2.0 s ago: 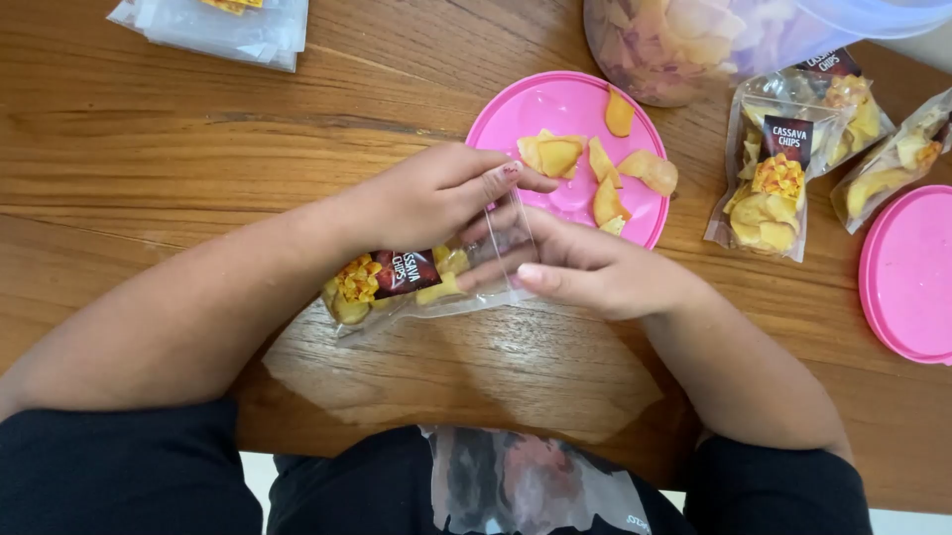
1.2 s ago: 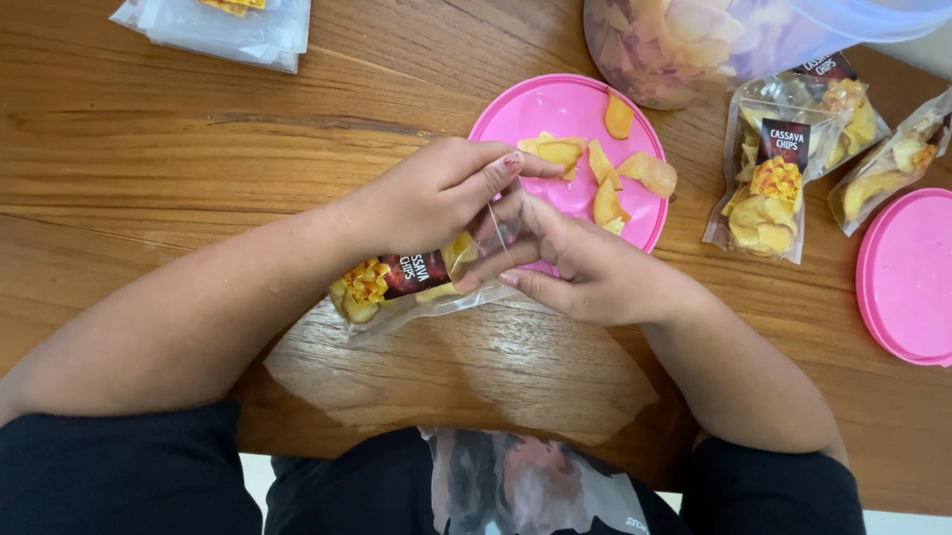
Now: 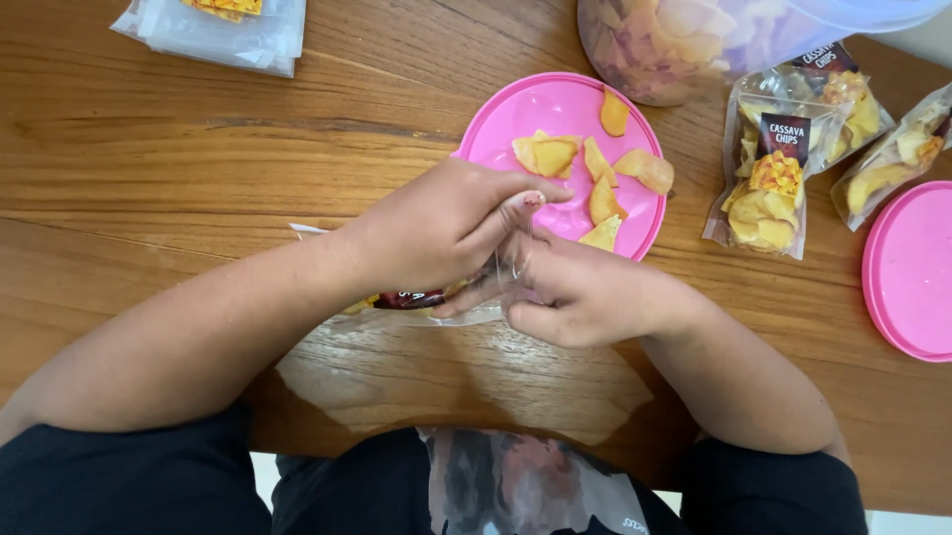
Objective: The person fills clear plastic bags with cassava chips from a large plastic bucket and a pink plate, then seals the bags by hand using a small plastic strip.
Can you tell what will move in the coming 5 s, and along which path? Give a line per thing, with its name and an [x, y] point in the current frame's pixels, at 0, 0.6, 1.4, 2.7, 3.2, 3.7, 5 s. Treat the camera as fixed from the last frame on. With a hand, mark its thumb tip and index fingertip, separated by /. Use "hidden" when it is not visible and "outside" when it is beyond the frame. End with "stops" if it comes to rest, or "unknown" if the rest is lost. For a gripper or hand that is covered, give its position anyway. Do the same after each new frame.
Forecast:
clear cassava chips bag: [427, 293] [462, 234] [491, 225] [442, 261] [430, 301] [451, 255] [488, 221]
narrow yellow cassava chip: [597, 159] [599, 158] [601, 157] [498, 258] hidden hidden hidden
left hand: [537, 189]/[577, 197] [493, 144]/[552, 120] [502, 138]/[560, 173] [493, 162]/[524, 192] [507, 200]/[520, 230] [531, 175]/[518, 195] [560, 138]/[548, 185]
right hand: [512, 309]/[457, 282] [555, 196]/[545, 184] [591, 187]/[591, 117] [517, 252]/[509, 202] [482, 335]/[470, 325] [533, 287]/[507, 269] [551, 258]/[554, 233]

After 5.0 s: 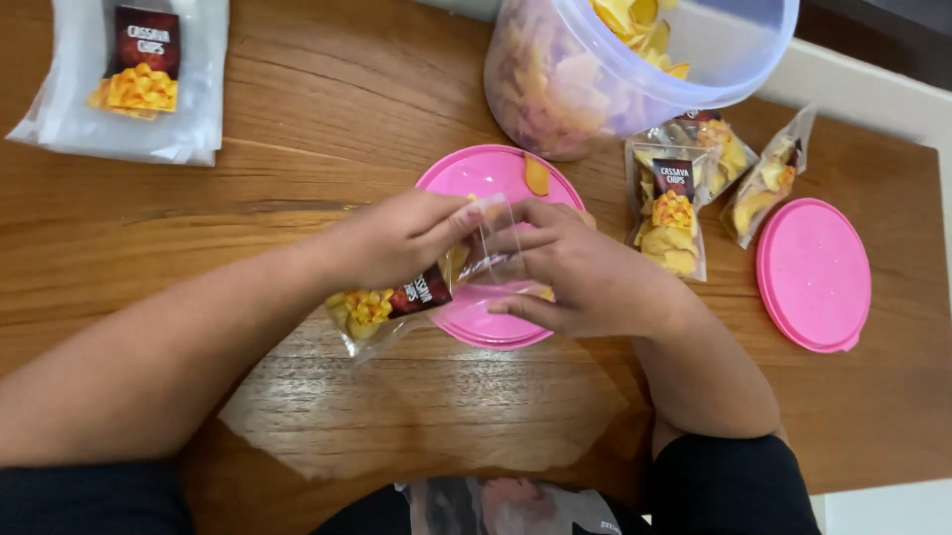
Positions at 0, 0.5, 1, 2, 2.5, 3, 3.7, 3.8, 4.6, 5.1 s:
clear cassava chips bag: [421, 285] [445, 260] [440, 298] [432, 311] [432, 295] [440, 304] [444, 310] [444, 312] [436, 240] [433, 241]
left hand: [477, 205]/[475, 244] [454, 171]/[476, 211] [484, 210]/[508, 247] [494, 233]/[468, 284] [486, 211]/[479, 260] [489, 222]/[485, 272] [493, 222]/[529, 246] [497, 224]/[508, 270] [422, 126]/[492, 150] [419, 139]/[492, 165]
right hand: [481, 315]/[483, 291] [559, 206]/[510, 197] [519, 231]/[514, 246] [475, 281]/[464, 268] [476, 253]/[477, 244] [481, 261]/[481, 255] [540, 261]/[457, 265] [540, 261]/[464, 274] [564, 253]/[560, 212] [494, 259]/[505, 203]

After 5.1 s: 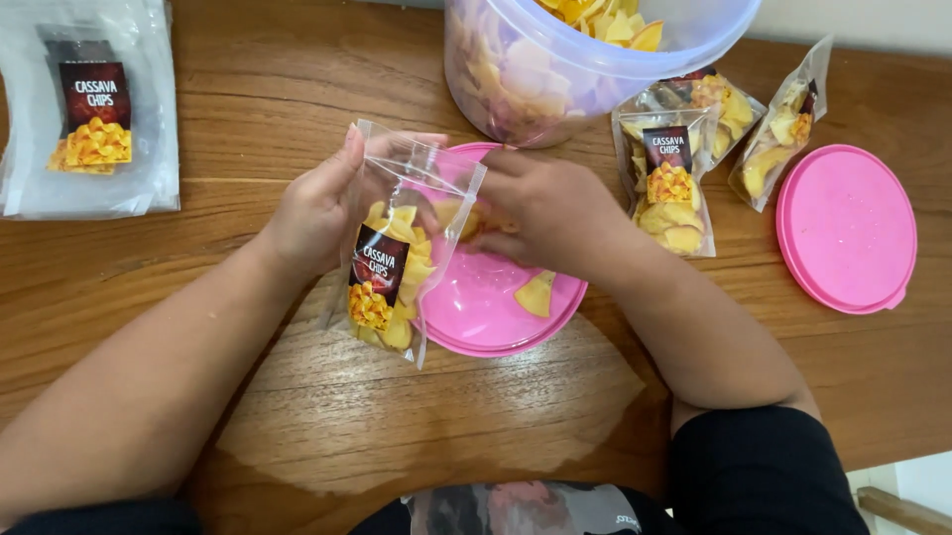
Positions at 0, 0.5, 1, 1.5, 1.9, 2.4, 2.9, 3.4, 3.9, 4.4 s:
clear cassava chips bag: [396, 250] [404, 253] [407, 255] [410, 261] [412, 274] [408, 286] [411, 284] stops
rounded yellow cassava chip: hidden hidden hidden [514, 167] [481, 178] [461, 246] [431, 263] stops
left hand: [357, 145]/[450, 157] [352, 139]/[447, 138] [365, 147]/[457, 147] [374, 146]/[458, 157] [400, 168]/[460, 163] [416, 178]/[474, 182] [402, 171]/[462, 169] [400, 169]/[466, 169] stops
right hand: [469, 256]/[471, 196] [498, 223]/[505, 207] [477, 239]/[472, 208] [521, 167]/[522, 158] [485, 191]/[489, 168] [489, 211]/[472, 235] [505, 174]/[456, 180] [521, 193]/[514, 156] [513, 186]/[501, 163] [505, 164]/[487, 128]

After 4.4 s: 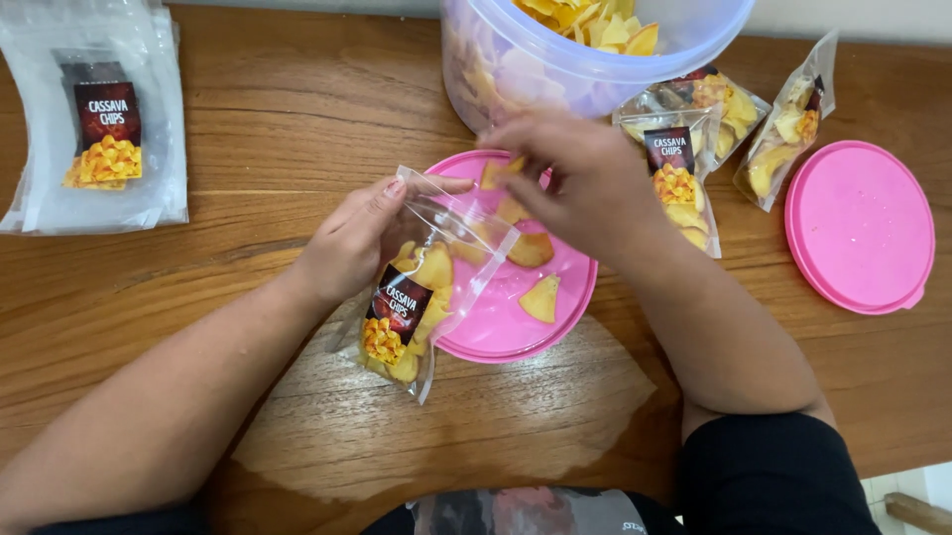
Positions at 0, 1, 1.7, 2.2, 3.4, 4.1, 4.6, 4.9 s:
clear cassava chips bag: [416, 290] [407, 299] [411, 297] [412, 305] [406, 309] [403, 316] [398, 325] [395, 326]
triangular yellow cassava chip: [540, 300] [540, 300] [533, 300] [495, 217] [443, 236] [423, 267] [423, 272] hidden
left hand: [404, 181]/[471, 178] [411, 193]/[456, 201] [399, 180]/[463, 190] [419, 199]/[467, 206] [424, 187]/[468, 209] [436, 216]/[466, 239] [441, 217]/[466, 247] [443, 220]/[438, 266]
right hand: [503, 171]/[483, 136] [493, 227]/[454, 235] [550, 298]/[540, 271] [493, 195]/[480, 192] [448, 218]/[456, 213] [449, 260]/[460, 256] [445, 248]/[486, 255] [450, 260]/[425, 280]

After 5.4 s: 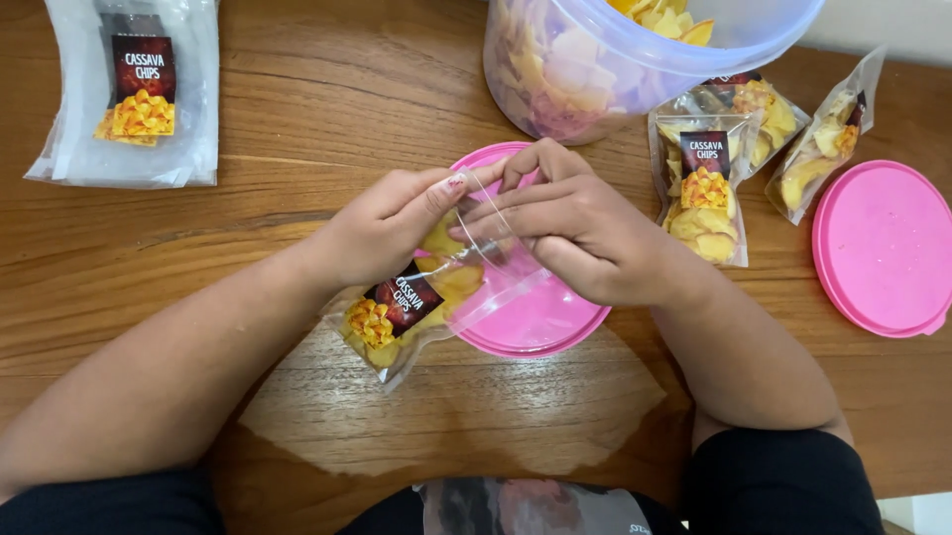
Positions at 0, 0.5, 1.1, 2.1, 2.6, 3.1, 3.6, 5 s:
clear cassava chips bag: [422, 290] [422, 284] [427, 282] [416, 271] [424, 289] [413, 302] [408, 284] [411, 316]
small yellow cassava chip: hidden hidden hidden [515, 174] [483, 228] [439, 266] hidden hidden
pale yellow cassava chip: [499, 228] [499, 228] [499, 228] [499, 228] [501, 225] [504, 223] [506, 221] [444, 300]
left hand: [465, 184]/[503, 195] [458, 176]/[503, 157] [464, 176]/[509, 157] [443, 164]/[495, 152] [463, 182]/[508, 178] [469, 180]/[507, 182] [462, 172]/[502, 180] [480, 205]/[483, 255]
right hand: [539, 227]/[463, 241] [519, 237]/[454, 222] [508, 218]/[463, 219] [538, 185]/[533, 173] [503, 236]/[497, 217] [454, 252]/[479, 244] [523, 241]/[525, 210] [466, 289]/[459, 270]

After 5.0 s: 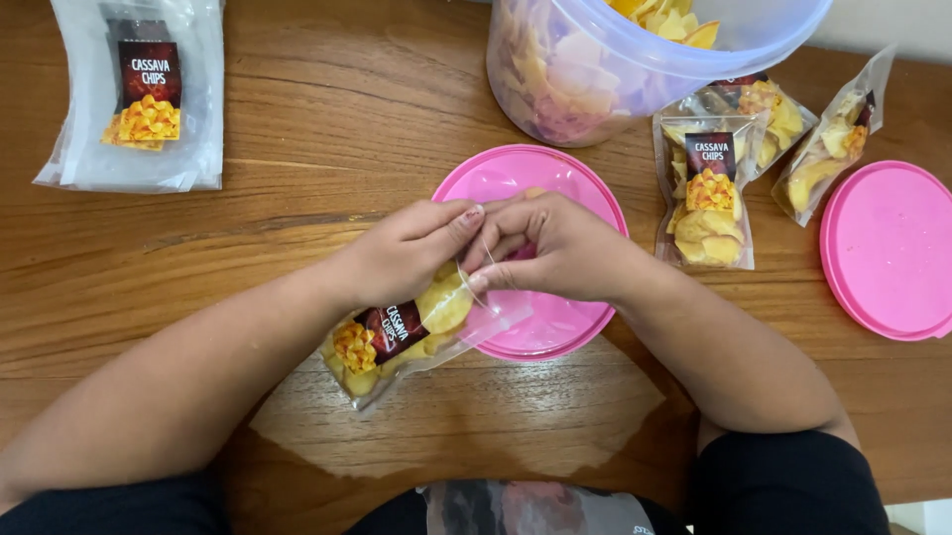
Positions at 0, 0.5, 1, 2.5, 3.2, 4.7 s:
clear cassava chips bag: [412, 318] [418, 319] [414, 293] [412, 298] [410, 301] [408, 327]
pale yellow cassava chip: [445, 302] [446, 303] [437, 260] [435, 263] hidden hidden
curved golden cassava chip: [560, 247] [560, 247] [560, 247] [540, 205] [467, 278] [448, 318]
left hand: [480, 206]/[484, 256] [484, 207]/[503, 231] [459, 178]/[506, 156] [461, 191]/[507, 189] [468, 189]/[512, 189] [493, 225]/[542, 219]
right hand: [467, 291]/[460, 272] [461, 268]/[471, 255] [551, 184]/[554, 178] [533, 202]/[510, 199] [485, 261]/[478, 243] [485, 307]/[470, 299]

